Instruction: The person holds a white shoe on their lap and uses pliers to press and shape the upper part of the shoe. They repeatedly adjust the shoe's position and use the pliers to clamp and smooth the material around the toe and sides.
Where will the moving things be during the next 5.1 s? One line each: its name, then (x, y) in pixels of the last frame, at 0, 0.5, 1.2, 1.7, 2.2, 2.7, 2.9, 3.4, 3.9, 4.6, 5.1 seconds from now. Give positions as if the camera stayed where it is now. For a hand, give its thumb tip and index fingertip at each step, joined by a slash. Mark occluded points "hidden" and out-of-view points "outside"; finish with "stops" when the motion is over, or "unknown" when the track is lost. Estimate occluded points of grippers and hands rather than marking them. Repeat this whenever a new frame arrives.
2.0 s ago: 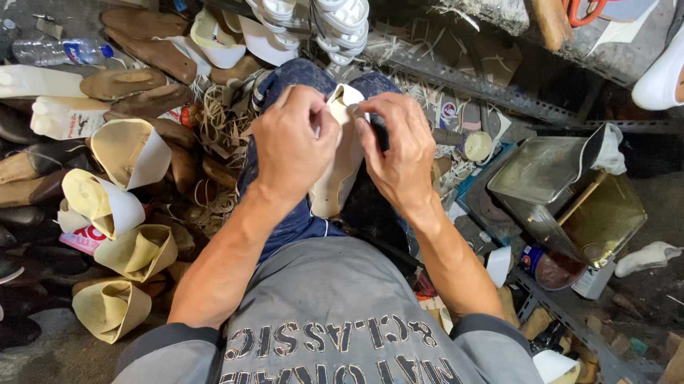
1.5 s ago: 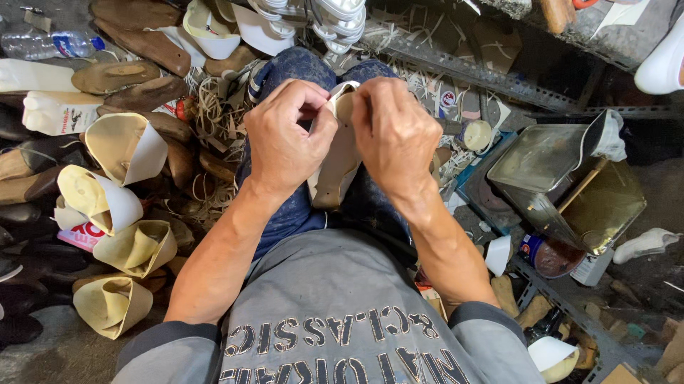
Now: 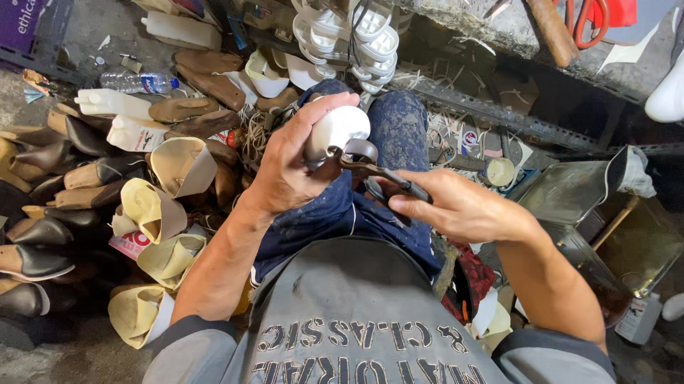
white slip-on shoe on a wooden last: (336, 132) (336, 125) (348, 129) (361, 138) (335, 122) (376, 142) (381, 149) (375, 141) (377, 131) (338, 111) (325, 127)
metal lasting pliers: (383, 177) (395, 189) (390, 196) (415, 207) (381, 186) (435, 227) (444, 243) (450, 234) (437, 217) (385, 184) (378, 209)
left hand: (347, 156)/(344, 101) (345, 148)/(333, 99) (362, 153)/(355, 101) (367, 167)/(370, 119) (344, 148)/(334, 99) (391, 177)/(401, 150) (398, 185)/(403, 149) (402, 183)/(398, 132) (400, 172)/(389, 111) (345, 137)/(345, 89) (331, 191)/(343, 121)
right hand: (391, 205)/(378, 197) (419, 217)/(406, 176) (398, 221)/(361, 206) (420, 235)/(388, 248) (379, 205)/(372, 186) (435, 247)/(405, 248) (446, 273)/(432, 248) (450, 253)/(430, 267) (436, 247)/(429, 229) (380, 207)/(384, 181) (381, 218)/(376, 208)

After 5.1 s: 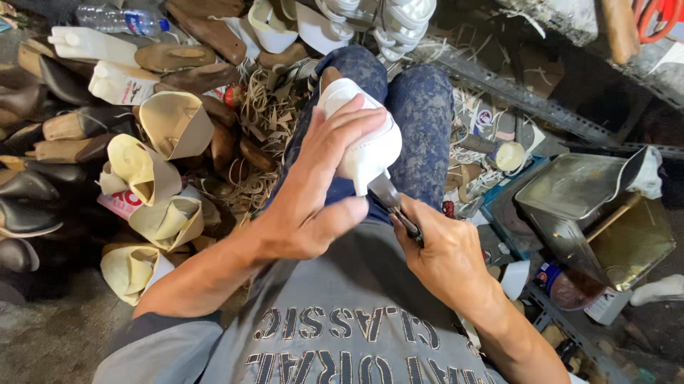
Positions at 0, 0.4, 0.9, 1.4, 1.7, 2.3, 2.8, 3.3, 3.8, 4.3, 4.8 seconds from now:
white slip-on shoe on a wooden last: (358, 128) (347, 131) (330, 112) (326, 102) (341, 104) (355, 116) (354, 120) (357, 99) (370, 106) (340, 96) (341, 87)
metal lasting pliers: (398, 211) (385, 209) (372, 178) (384, 148) (401, 165) (418, 191) (396, 172) (394, 152) (406, 190) (378, 167) (371, 147)
left hand: (359, 204)/(380, 122) (353, 178)/(368, 125) (317, 125)/(337, 76) (313, 121)/(340, 80) (332, 127)/(360, 86) (360, 153)/(378, 107) (352, 134)/(370, 91) (351, 114)/(371, 73) (378, 137)/(394, 96) (330, 95)/(350, 61) (330, 89)/(350, 57)
right hand: (400, 220)/(396, 210) (393, 223)/(384, 196) (378, 196)/(365, 167) (404, 168)/(394, 152) (436, 189)/(408, 146) (468, 191)/(439, 171) (420, 189)/(398, 142) (406, 173)/(403, 146) (427, 206)/(425, 177) (385, 183)/(370, 149) (377, 163)/(379, 145)

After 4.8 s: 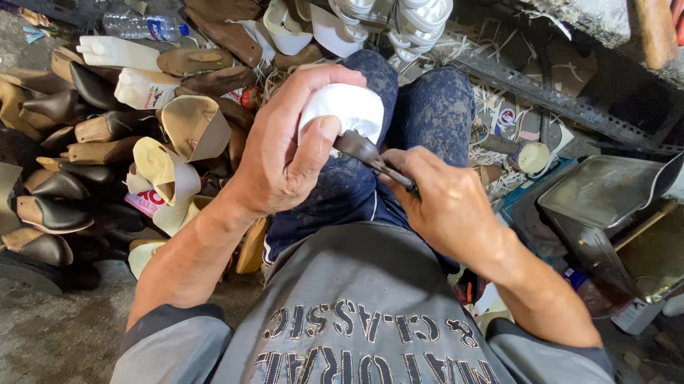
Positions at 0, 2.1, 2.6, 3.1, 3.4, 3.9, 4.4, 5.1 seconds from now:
white slip-on shoe on a wooden last: (342, 113) (399, 146) (396, 146) (395, 149) (387, 149) (382, 144) (372, 142) (379, 138)
metal lasting pliers: (378, 163) (428, 238) stops
wooden-handled hammer: (655, 31) (646, 241) (592, 226) (516, 240) (570, 200) (585, 188) (598, 185) (424, 137)
left hand: (329, 118)/(352, 80) (420, 165)/(396, 71) (420, 170)/(403, 72) (421, 172)/(410, 77) (418, 170)/(387, 67) (399, 163)/(363, 59) (386, 165)/(352, 59) (364, 120)/(343, 80)
right hand: (385, 178)/(387, 160) (531, 212)/(550, 180) (529, 211)/(545, 184) (524, 227)/(517, 218) (514, 202)/(535, 177) (525, 206)/(509, 210) (522, 199)/(498, 224) (420, 159)/(421, 142)

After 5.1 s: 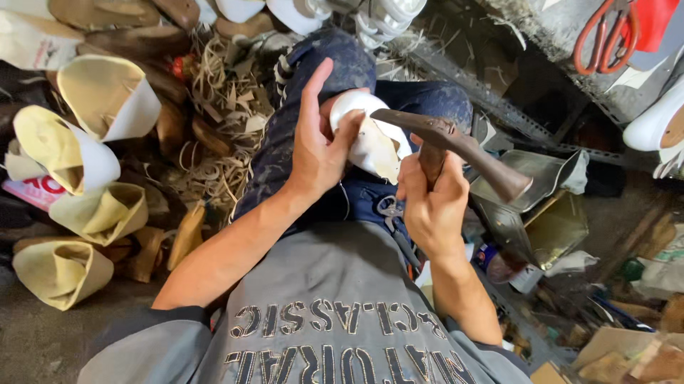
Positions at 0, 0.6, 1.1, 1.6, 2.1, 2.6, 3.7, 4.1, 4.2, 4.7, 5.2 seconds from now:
white slip-on shoe on a wooden last: (369, 133) (357, 127) (355, 126) (385, 143) (401, 142) (399, 146) (411, 179) (387, 229) (388, 231) (390, 225) (379, 219)
wooden-handled hammer: (442, 143) (410, 155) (406, 151) (502, 144) (464, 164) (503, 156) (507, 188) (484, 259) (526, 305) (475, 268) (456, 230)
left hand: (357, 114)/(329, 65) (358, 121)/(324, 66) (359, 120)/(327, 60) (423, 109)/(433, 97) (433, 69)/(441, 108) (432, 119)/(439, 89) (412, 192)/(431, 113) (392, 258)/(404, 201) (393, 259)/(404, 199) (392, 250)/(399, 189) (377, 245)/(388, 186)
right hand: (414, 159)/(413, 141) (397, 165)/(406, 155) (391, 169)/(394, 160) (479, 151)/(469, 146) (452, 160)/(455, 154) (484, 168)/(487, 156) (481, 182)/(481, 174) (468, 264)/(459, 246) (506, 312)/(473, 301) (455, 273)/(451, 255) (445, 233)/(420, 243)

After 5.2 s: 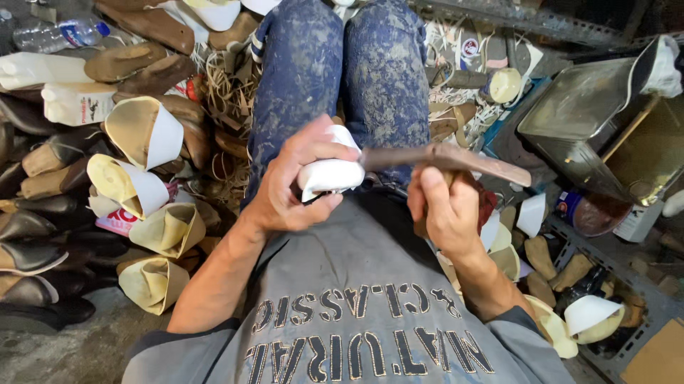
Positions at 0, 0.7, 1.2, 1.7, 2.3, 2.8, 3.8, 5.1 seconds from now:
white slip-on shoe on a wooden last: (331, 165) (348, 59) (348, 71) (303, 79) (321, 83) (322, 85) (326, 88) (336, 78)
metal lasting pliers: (406, 194) (406, 194) (406, 194) (406, 194) (406, 194) (406, 194) (406, 194) (432, 144)
wooden-handled hammer: (444, 162) (527, 116) (607, 12) hidden hidden hidden hidden outside
left hand: (339, 194)/(329, 126) (349, 132)/(317, 77) (356, 142)/(345, 124) (289, 102)/(306, 64) (279, 66)/(334, 51) (280, 68)/(336, 55) (287, 67)/(341, 58) (318, 34)/(310, 38)
right hand: (429, 169)/(409, 187) (492, 128)/(480, 156) (551, 41)/(524, 45) outside (425, 10)/outside (425, 8)/outside (428, 10)/outside (418, 160)/(403, 148)

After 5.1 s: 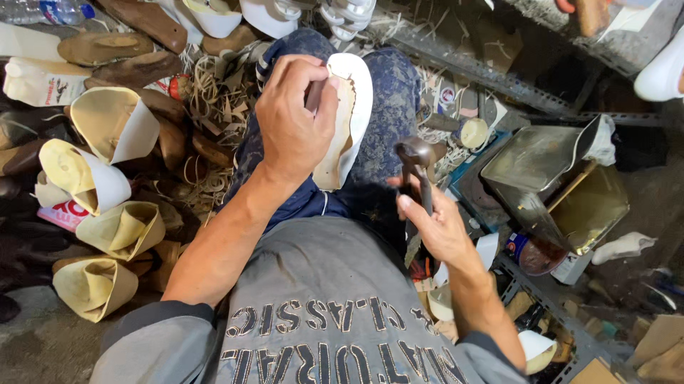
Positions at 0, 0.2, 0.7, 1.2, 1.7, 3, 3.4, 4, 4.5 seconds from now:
white slip-on shoe on a wooden last: (342, 119) (354, 128) (381, 133) (363, 129) (376, 141) (382, 146) (382, 161) (372, 158) (380, 145)
metal lasting pliers: (417, 187) (401, 174) (428, 163) (441, 208) (412, 211) (412, 225) (420, 221) (403, 214) (423, 224)
left hand: (332, 79)/(324, 81) (337, 92)/(336, 96) (376, 138)/(373, 115) (372, 152)/(370, 98) (378, 162)/(387, 107) (386, 160)/(392, 114) (381, 188)/(404, 139) (367, 180)/(393, 140) (397, 181)/(407, 142)
right hand: (403, 199)/(389, 185) (396, 193)/(385, 188) (435, 187)/(407, 194) (453, 237)/(443, 198) (404, 229)/(391, 211) (417, 248)/(395, 228) (432, 247)/(396, 223) (399, 231)/(389, 230) (418, 249)/(401, 245)

